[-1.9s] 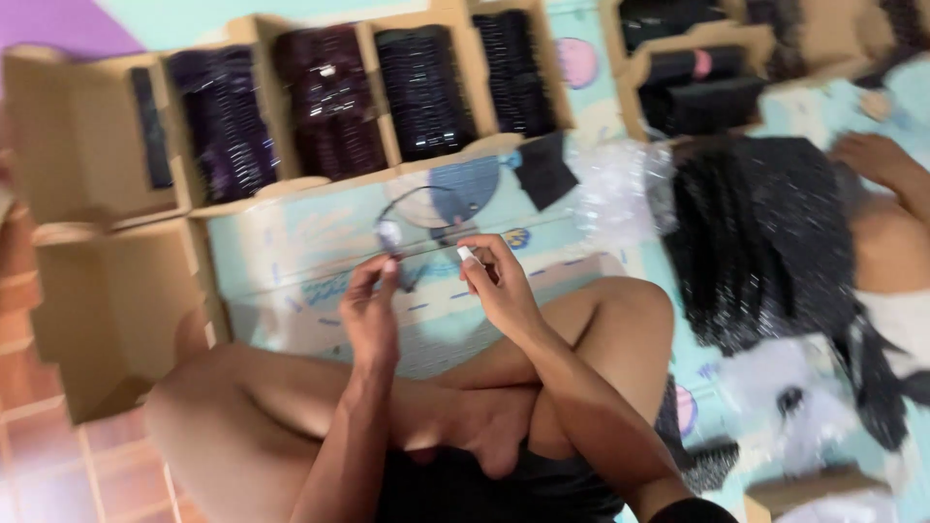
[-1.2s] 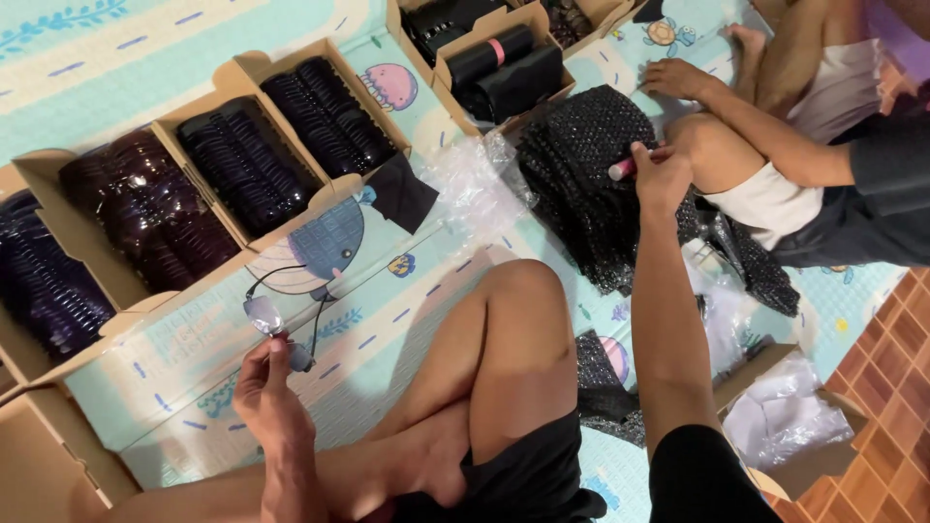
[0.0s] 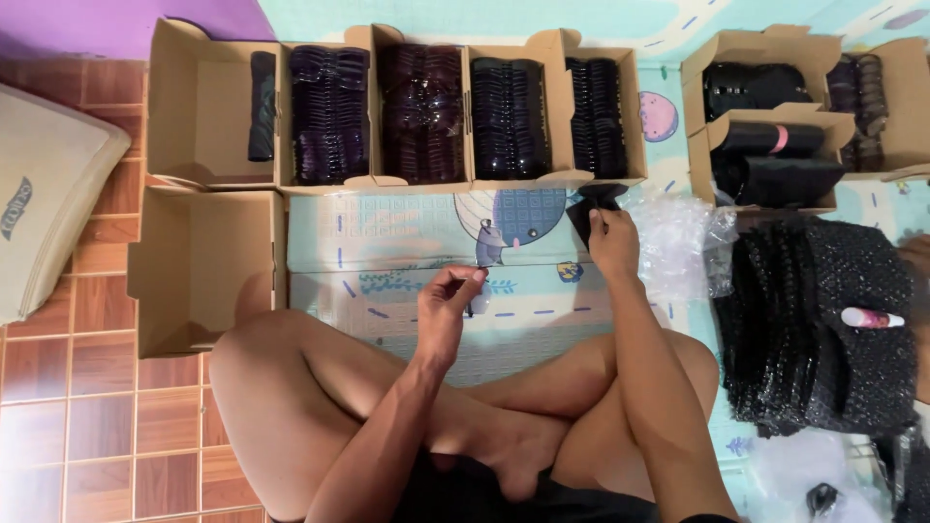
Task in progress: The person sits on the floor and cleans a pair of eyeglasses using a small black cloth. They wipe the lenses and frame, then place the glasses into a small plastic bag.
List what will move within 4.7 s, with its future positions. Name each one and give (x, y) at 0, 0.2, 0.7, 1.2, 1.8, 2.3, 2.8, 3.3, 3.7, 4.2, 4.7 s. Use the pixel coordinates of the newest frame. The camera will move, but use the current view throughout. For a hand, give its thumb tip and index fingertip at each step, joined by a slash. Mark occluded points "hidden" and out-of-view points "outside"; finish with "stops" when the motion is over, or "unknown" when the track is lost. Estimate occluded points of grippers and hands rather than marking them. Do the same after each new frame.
dark-framed eyeglasses: (484, 264) (484, 262) (487, 262) (496, 272) (511, 284) (511, 282) (510, 285) (508, 286) (512, 284) (513, 287) (522, 294)
small black cloth: (599, 208) (607, 205) (566, 252) (511, 268) (523, 274) (524, 276) (526, 281) (521, 280) (527, 278) (531, 283) (539, 280)
left hand: (480, 274)/(480, 276) (480, 272)/(480, 276) (483, 274)/(481, 277) (496, 284)/(492, 288) (513, 302)/(507, 302) (507, 299)/(502, 299) (507, 297)/(505, 299) (508, 303)/(506, 302) (513, 303)/(513, 303) (514, 308)/(511, 308) (523, 313)/(521, 315)
right hand: (596, 210)/(592, 215) (637, 197)/(631, 208) (591, 248)/(592, 242) (525, 283)/(521, 260) (518, 273)/(521, 267) (518, 273)/(520, 273) (522, 284)/(526, 284) (509, 291)/(519, 287) (517, 289)/(524, 285) (517, 294)/(525, 281) (545, 260)/(540, 273)

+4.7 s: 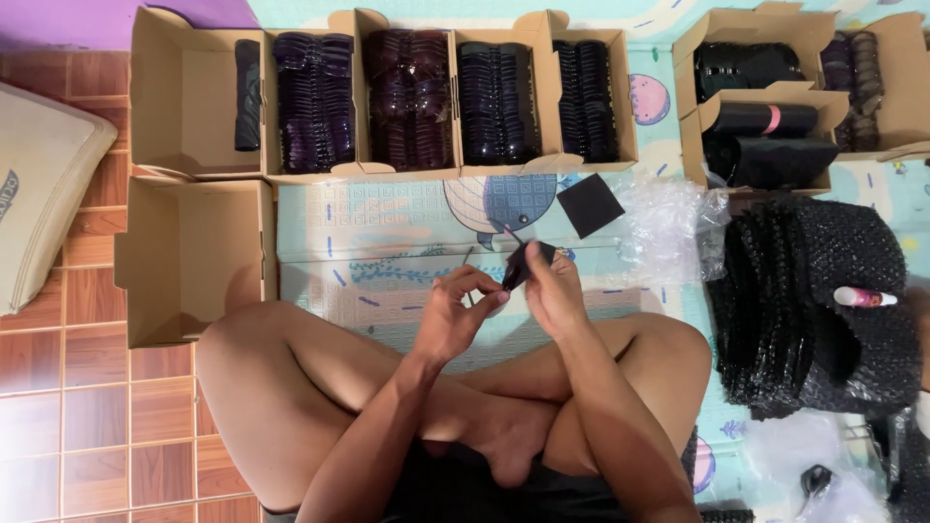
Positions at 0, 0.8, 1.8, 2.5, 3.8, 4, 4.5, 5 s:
dark-framed eyeglasses: (504, 276) (492, 265) (492, 267) (467, 254) (472, 251) (461, 250) (469, 253) (455, 246)
small black cloth: (525, 263) (507, 265) (508, 267) (505, 268) (492, 269) (484, 274) stops
left hand: (505, 295)/(503, 297) (488, 284)/(486, 286) (497, 289)/(494, 292) (465, 264)/(469, 260) (472, 267)/(476, 263) (462, 263)/(466, 258) (473, 262)/(474, 264) (457, 257)/(461, 261)
right hand: (527, 241)/(523, 254) (487, 280)/(495, 265) (491, 281)/(501, 269) (517, 279)/(501, 251) (485, 272)/(478, 269) (478, 280)/(479, 266) (482, 291)/(482, 270) (472, 297)/(474, 280)

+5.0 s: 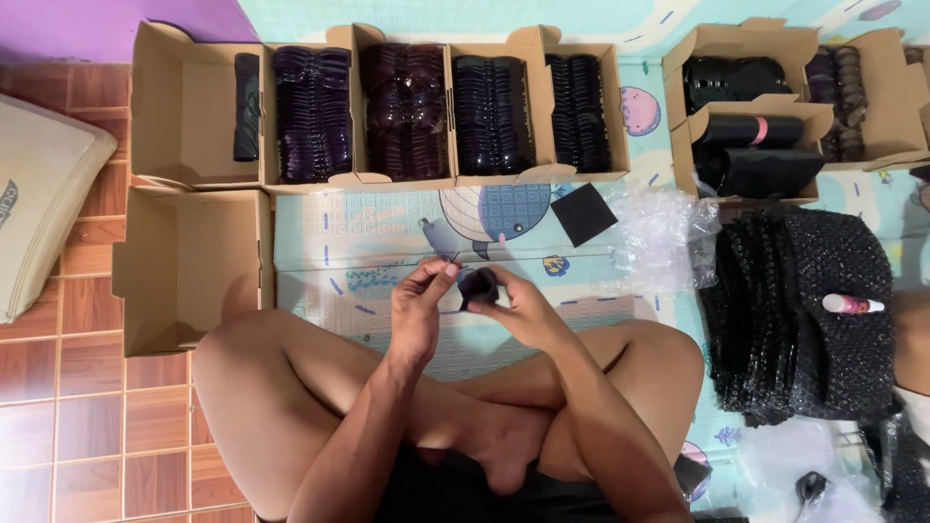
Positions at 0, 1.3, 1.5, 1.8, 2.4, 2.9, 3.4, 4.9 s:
dark-framed eyeglasses: (450, 256) (472, 265) (489, 271) (476, 268) (466, 272) (466, 274) (470, 269) (490, 277)
small black cloth: (480, 288) (494, 285) (497, 289) (494, 285) (478, 297) (493, 289) (491, 287) (497, 270)
left hand: (453, 266)/(457, 270) (469, 278)/(472, 280) (484, 288)/(483, 283) (474, 284)/(475, 287) (464, 280)/(467, 282) (463, 277)/(467, 279) (473, 281)/(476, 289) (484, 291)/(482, 294)
right hand: (468, 306)/(469, 289) (477, 289)/(474, 288) (474, 289)/(476, 289) (468, 290)/(472, 286) (456, 315)/(460, 299) (470, 295)/(474, 293) (468, 301)/(473, 288) (497, 287)/(494, 266)

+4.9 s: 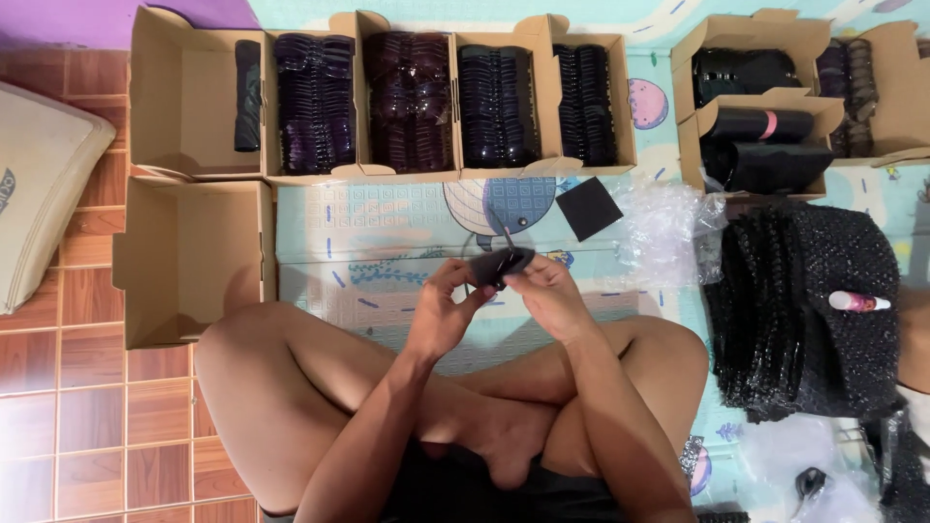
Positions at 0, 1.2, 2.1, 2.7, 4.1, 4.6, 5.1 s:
dark-framed eyeglasses: (496, 272) (499, 275) (484, 273) (487, 290) (476, 260) (499, 257) (491, 273)
small black cloth: (503, 264) (510, 270) (490, 270) (506, 290) (481, 294) (516, 260) (505, 258)
left hand: (490, 285)/(488, 289) (499, 288)/(496, 293) (488, 286)/(488, 289) (485, 303)/(476, 306) (473, 269)/(474, 270) (452, 255)/(458, 265) (468, 262)/(468, 271)
right hand: (502, 281)/(500, 260) (515, 242)/(511, 253) (487, 276)/(483, 281) (511, 267)/(511, 273) (471, 290)/(478, 297) (516, 263)/(510, 267) (514, 267)/(509, 270)

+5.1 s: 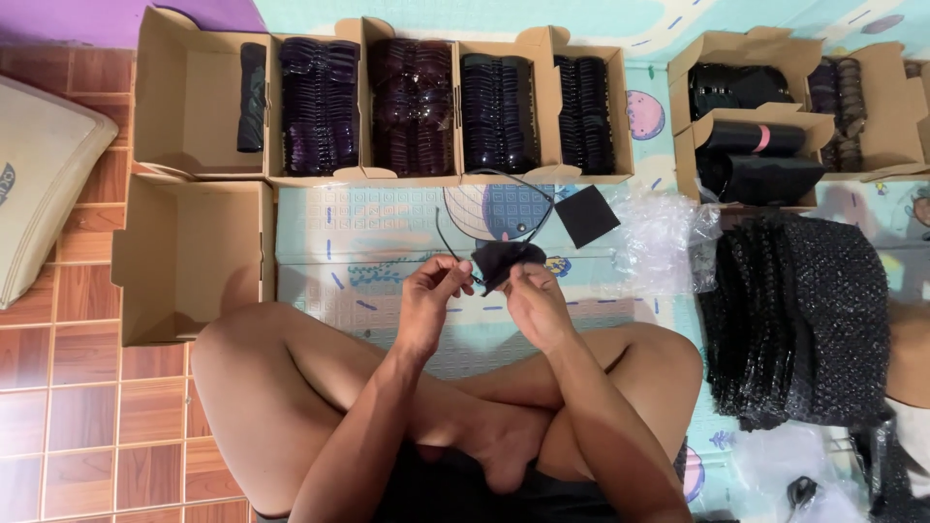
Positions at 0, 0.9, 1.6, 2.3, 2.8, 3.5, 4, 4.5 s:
dark-framed eyeglasses: (490, 276) (513, 297) (503, 272) (494, 259) (484, 261) (477, 262) (476, 262) (490, 272)
small black cloth: (504, 261) (524, 297) (523, 257) (501, 269) (495, 271) (495, 274) (571, 241) (555, 255)
left hand: (468, 264)/(468, 274) (471, 273)/(475, 287) (477, 271)/(474, 275) (477, 272)/(481, 263) (485, 279)/(481, 267) (481, 279)/(471, 280) (469, 269)/(465, 268) (476, 284)/(476, 282)
right hand: (513, 271)/(508, 273) (534, 307)/(528, 297) (514, 246)/(518, 251) (477, 273)/(484, 264) (487, 271)/(483, 268) (487, 274)/(481, 278) (633, 232)/(585, 232) (582, 228)/(562, 227)

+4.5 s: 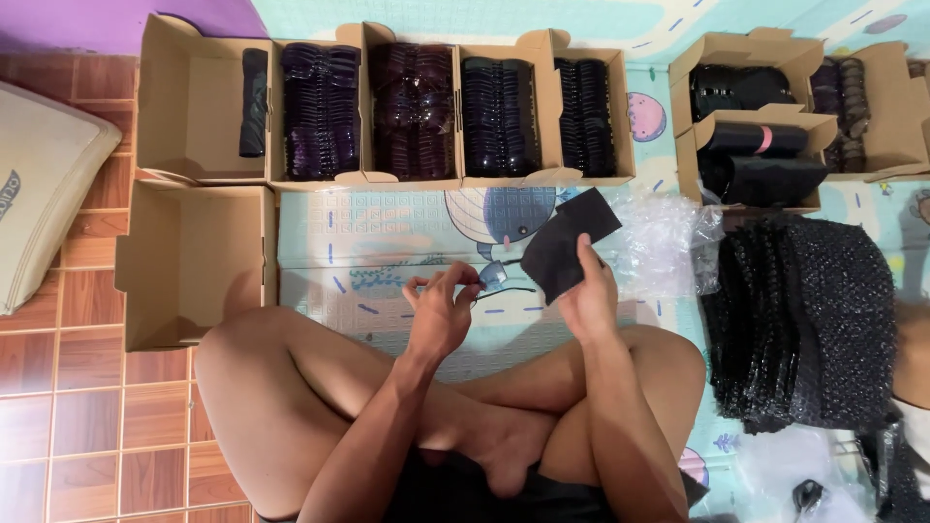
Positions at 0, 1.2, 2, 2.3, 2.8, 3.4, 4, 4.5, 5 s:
dark-framed eyeglasses: (490, 276) (505, 303) (435, 258) (438, 262) (459, 269) (462, 284) (482, 293) (480, 283) (446, 270)
small black cloth: (555, 259) (524, 252) (542, 244) (482, 265) (499, 266) (532, 260) (560, 248) (581, 205) (580, 211)
left hand: (476, 287)/(476, 286) (504, 307)/(505, 307) (433, 256)/(437, 254) (430, 259)/(434, 261) (447, 265)/(450, 273) (450, 265)/(456, 278) (477, 288)/(481, 295) (476, 283)/(472, 288) (436, 264)/(443, 266)
right hand: (582, 232)/(562, 230) (530, 255)/(525, 242) (571, 247)/(549, 240) (484, 289)/(484, 257) (500, 275)/(496, 265) (536, 262)/(528, 252) (563, 248)/(563, 258) (569, 222)/(560, 224) (498, 278)/(487, 284)

